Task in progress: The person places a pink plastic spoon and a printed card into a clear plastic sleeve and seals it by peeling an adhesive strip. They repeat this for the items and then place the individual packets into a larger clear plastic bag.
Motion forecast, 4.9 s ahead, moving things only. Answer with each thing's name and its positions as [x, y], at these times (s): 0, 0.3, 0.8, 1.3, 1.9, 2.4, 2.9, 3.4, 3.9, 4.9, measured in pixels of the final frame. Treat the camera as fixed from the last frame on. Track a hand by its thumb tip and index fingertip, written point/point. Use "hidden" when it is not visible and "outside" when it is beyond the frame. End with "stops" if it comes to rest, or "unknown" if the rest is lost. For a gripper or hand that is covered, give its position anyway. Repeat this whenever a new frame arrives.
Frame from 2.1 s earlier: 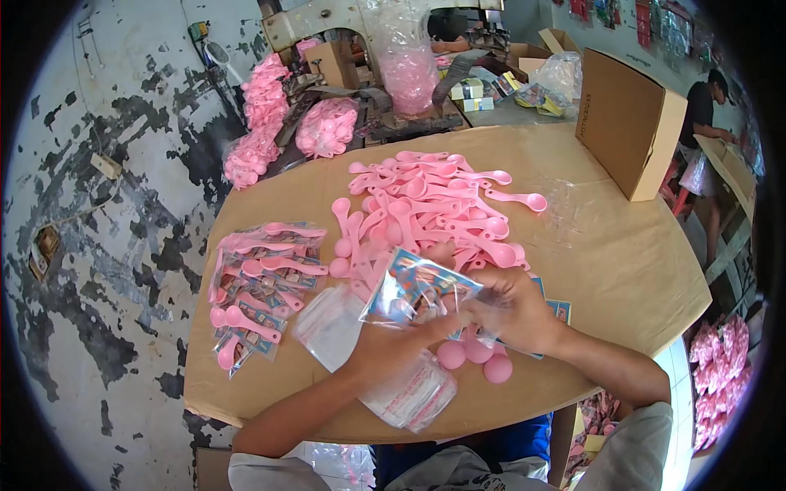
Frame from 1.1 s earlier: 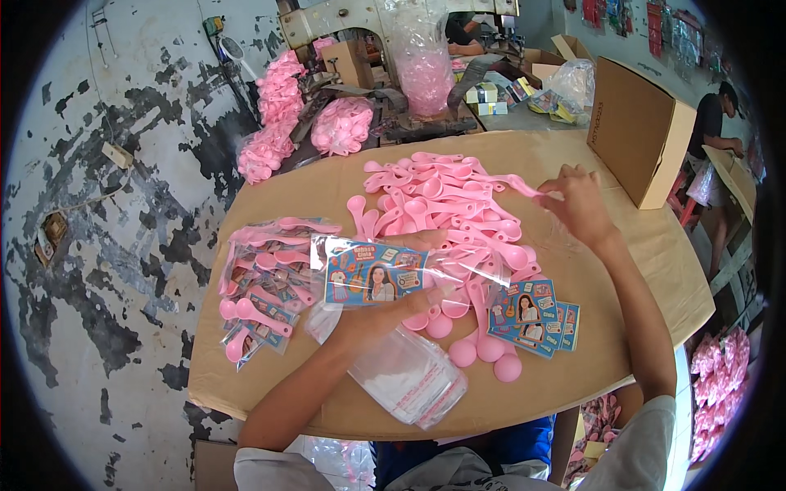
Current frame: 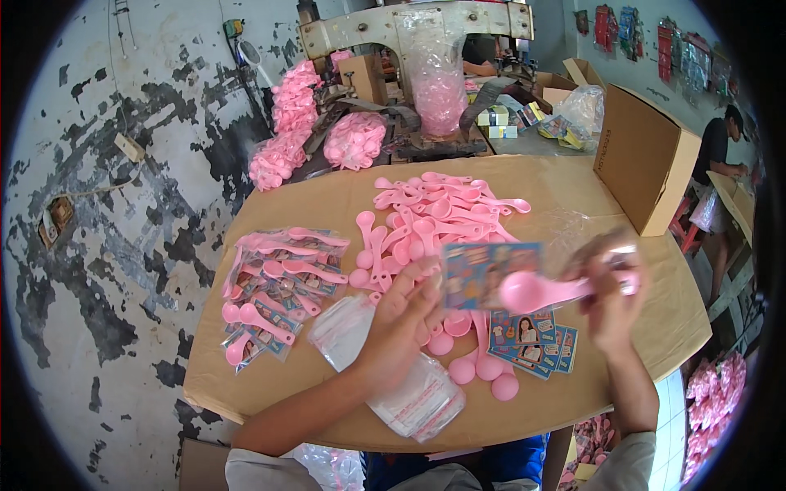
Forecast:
clear plastic sleeve: [534, 275] [508, 286] [487, 324] [492, 336] [483, 368] [483, 377] [475, 351] [466, 340] [472, 341] [472, 345]
blue printed card with yellow back: [491, 275] [488, 291] [477, 334] [485, 368] [476, 387] [471, 396] [471, 372] [466, 370] [472, 353] [473, 357]
pink plastic spoon: [565, 288] [504, 297] [486, 332] [494, 339] [492, 344] [495, 354] [478, 326] [468, 323] [472, 308] [475, 313]
left hand: [437, 280]/[445, 257] [485, 335]/[464, 265] [481, 351]/[467, 273] [491, 390]/[520, 342] [472, 323]/[476, 278] [477, 332]/[483, 288] [456, 298]/[482, 300] [453, 297]/[473, 293] [455, 301]/[468, 292] [444, 313]/[454, 316]
right hand: [570, 260]/[568, 264] [550, 259]/[553, 262] [512, 317]/[497, 305] [514, 292]/[511, 249] [490, 302]/[492, 279] [498, 303]/[505, 288] [607, 219]/[598, 214] [479, 321]/[473, 306] [498, 302]/[485, 289] [516, 310]/[499, 316]

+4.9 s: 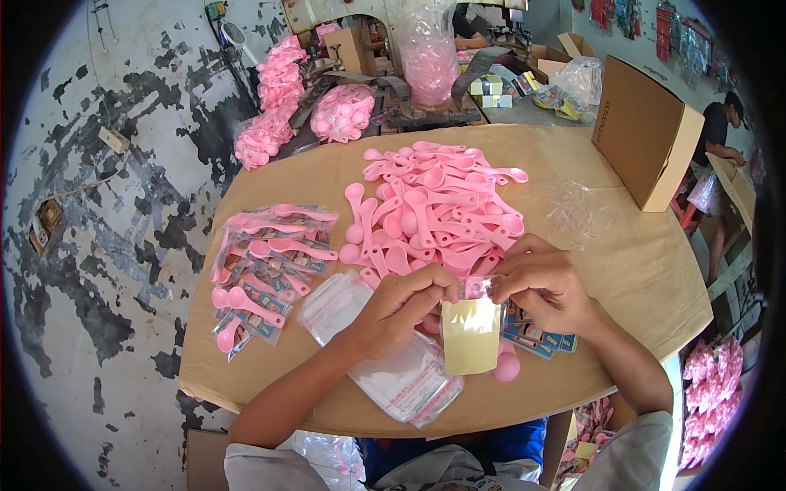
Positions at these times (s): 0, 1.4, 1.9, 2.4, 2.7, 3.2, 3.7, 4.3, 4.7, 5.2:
clear plastic sleeve: [472, 325] [301, 213] [294, 195] stops
blue printed card with yellow back: [472, 336] hidden [292, 198] stops
pink plastic spoon: [474, 290] [311, 213] [293, 194] stops
clear plastic sleeve: hidden [380, 345] [380, 345] [388, 343] [411, 274] [419, 274] [384, 269] [429, 277] [442, 302] [357, 246]
blue printed card with yellow back: hidden [521, 302] [521, 302] [521, 302] [521, 303] [520, 304] [492, 259] [441, 285] [422, 302] [356, 246]
left hand: [440, 290]/[451, 293] [327, 237]/[321, 211] [407, 394]/[407, 383] [398, 391]/[399, 383] [398, 387]/[401, 383] [429, 261]/[439, 247] [418, 255]/[425, 241] [446, 281]/[454, 265] [456, 319]/[457, 269] [386, 244]/[376, 199]
right hand: [517, 286]/[499, 292] [440, 336]/[447, 332] [434, 344]/[441, 337] [435, 337]/[433, 329] [467, 299]/[461, 289] [512, 309]/[515, 281] [510, 251]/[503, 254] [467, 289]/[454, 282] [450, 281]/[446, 289] [489, 228]/[489, 218]

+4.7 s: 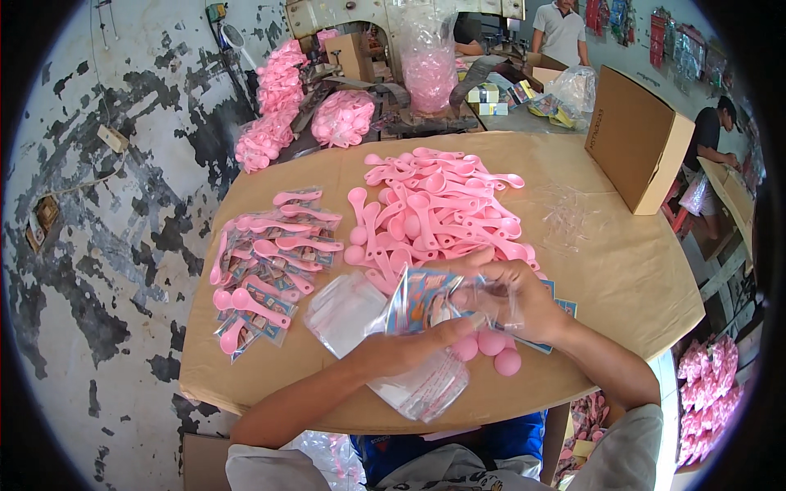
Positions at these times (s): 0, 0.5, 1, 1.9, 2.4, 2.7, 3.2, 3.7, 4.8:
clear plastic sleeve: [448, 301] [365, 247] [382, 255] [410, 258] [447, 261] [462, 277] [466, 297] [467, 324] [458, 336]
blue printed card with yellow back: [430, 301] [366, 247] [381, 256] [397, 260] [445, 274] [461, 299] [464, 327] [467, 343] [455, 353]
pink plastic spoon: hidden hidden [503, 224] [446, 255] [448, 258] [470, 248] [461, 272] [474, 294] [479, 306]
left hand: [464, 316]/[463, 268] [395, 245]/[385, 202] [409, 257]/[398, 212] [392, 247]/[409, 222] [470, 295]/[451, 234] [478, 306]/[488, 278] [479, 305]/[496, 289] [449, 279]/[452, 240] [453, 286]/[453, 248]
right hand: [458, 280]/[453, 288] [489, 230]/[488, 221] [501, 245]/[512, 235] [463, 254]/[458, 242] [467, 201]/[476, 204] [474, 259]/[468, 240] [483, 253]/[472, 244] [473, 259]/[467, 236] [471, 273]/[469, 252]

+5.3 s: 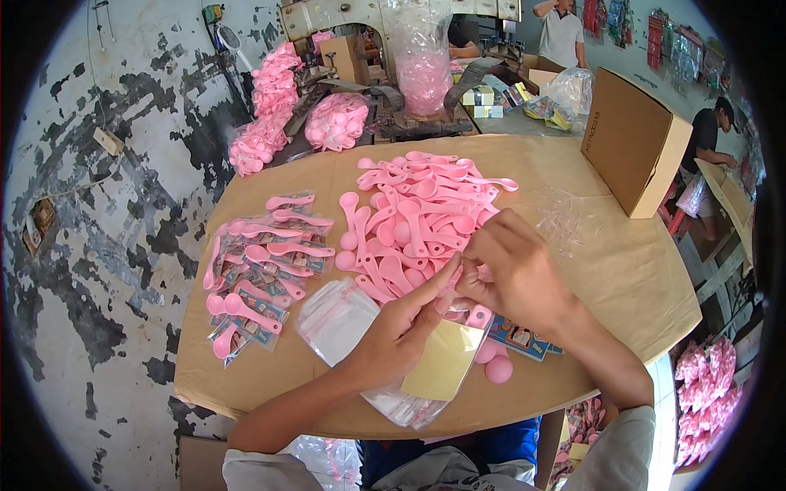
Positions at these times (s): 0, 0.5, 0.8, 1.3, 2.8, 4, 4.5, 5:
clear plastic sleeve: [447, 344] [432, 307] [429, 298] [425, 315] [442, 315] [295, 200] stops
blue printed card with yellow back: [442, 360] [432, 327] [429, 329] [425, 334] [441, 320] [292, 204] stops
pink plastic spoon: [476, 319] [447, 278] [447, 281] [445, 291] [452, 276] [295, 199] stops
clear plastic sleeve: hidden hidden hidden hidden [375, 354] [379, 358] [386, 297] [387, 282]
blue printed card with yellow back: hidden hidden hidden hidden hidden [515, 303] [512, 294] [509, 286]
left hand: [447, 295]/[450, 252] [412, 254]/[434, 251] [416, 263]/[444, 266] [419, 264]/[440, 254] [412, 289]/[415, 296] [399, 370]/[402, 364] [436, 305]/[446, 280] [415, 278]/[419, 260]
right hand: [472, 271]/[477, 256] [587, 195]/[576, 191] [466, 278]/[456, 258] [450, 289]/[439, 276] [484, 281]/[465, 286] [439, 337]/[442, 337] [462, 313]/[455, 302] [524, 288]/[528, 273]

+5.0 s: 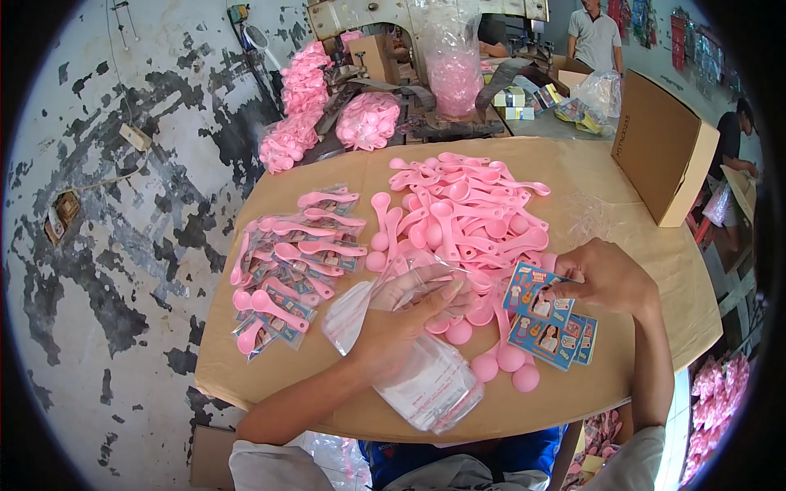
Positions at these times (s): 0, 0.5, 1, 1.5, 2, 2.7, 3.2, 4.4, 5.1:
clear plastic sleeve: [420, 285] [411, 273] [446, 290] [450, 299] [426, 297] [387, 263] [378, 259] [487, 318] [488, 352]
blue printed card with yellow back: [540, 293] [532, 256] [472, 294] [455, 299] [394, 296] [359, 264] [358, 260] [494, 358] [486, 372]
pink plastic spoon: hidden hidden hidden hidden hidden [476, 219] [510, 209] [473, 312] [479, 328]
left hand: [449, 282]/[453, 264] [428, 264]/[436, 245] [448, 282]/[456, 267] [438, 280]/[452, 238] [460, 327]/[435, 267] [413, 277]/[393, 234] [405, 264]/[385, 225] [486, 334]/[505, 315] [459, 319]/[468, 271]
right hand: [556, 296]/[560, 281] [544, 259]/[538, 256] [495, 303]/[481, 294] [481, 304]/[469, 298] [491, 286]/[474, 292] [491, 233]/[492, 217] [521, 217]/[516, 209] [510, 263]/[507, 217] [494, 285]/[491, 264]

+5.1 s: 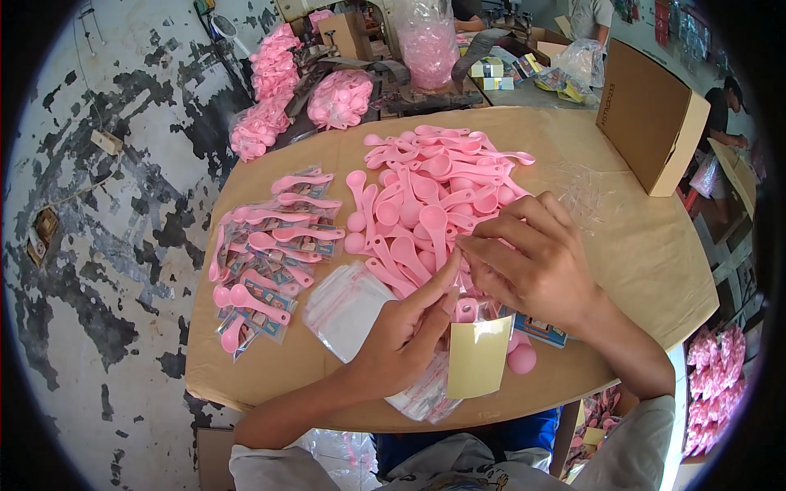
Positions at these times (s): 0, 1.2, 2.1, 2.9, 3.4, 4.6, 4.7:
clear plastic sleeve: [479, 338] [446, 301] [449, 321] [443, 324] [293, 236] [316, 259] [316, 259]
blue printed card with yellow back: [478, 357] [449, 324] [449, 329] [443, 336] [287, 243] [324, 254] [324, 254]
pink plastic spoon: [467, 311] [435, 276] [451, 274] [434, 275] [300, 238] [310, 264] [310, 264]
left hand: [444, 301]/[450, 249] [420, 258]/[434, 251] [410, 268]/[427, 261] [419, 292]/[421, 281] [302, 215]/[283, 177] [401, 395]/[400, 382] [394, 382]/[394, 371]
right hand: [480, 263]/[476, 241] [463, 281]/[447, 262] [501, 274]/[471, 275] [507, 276]/[482, 286] [447, 344]/[457, 330] [432, 336]/[443, 320] [434, 331]/[440, 318]

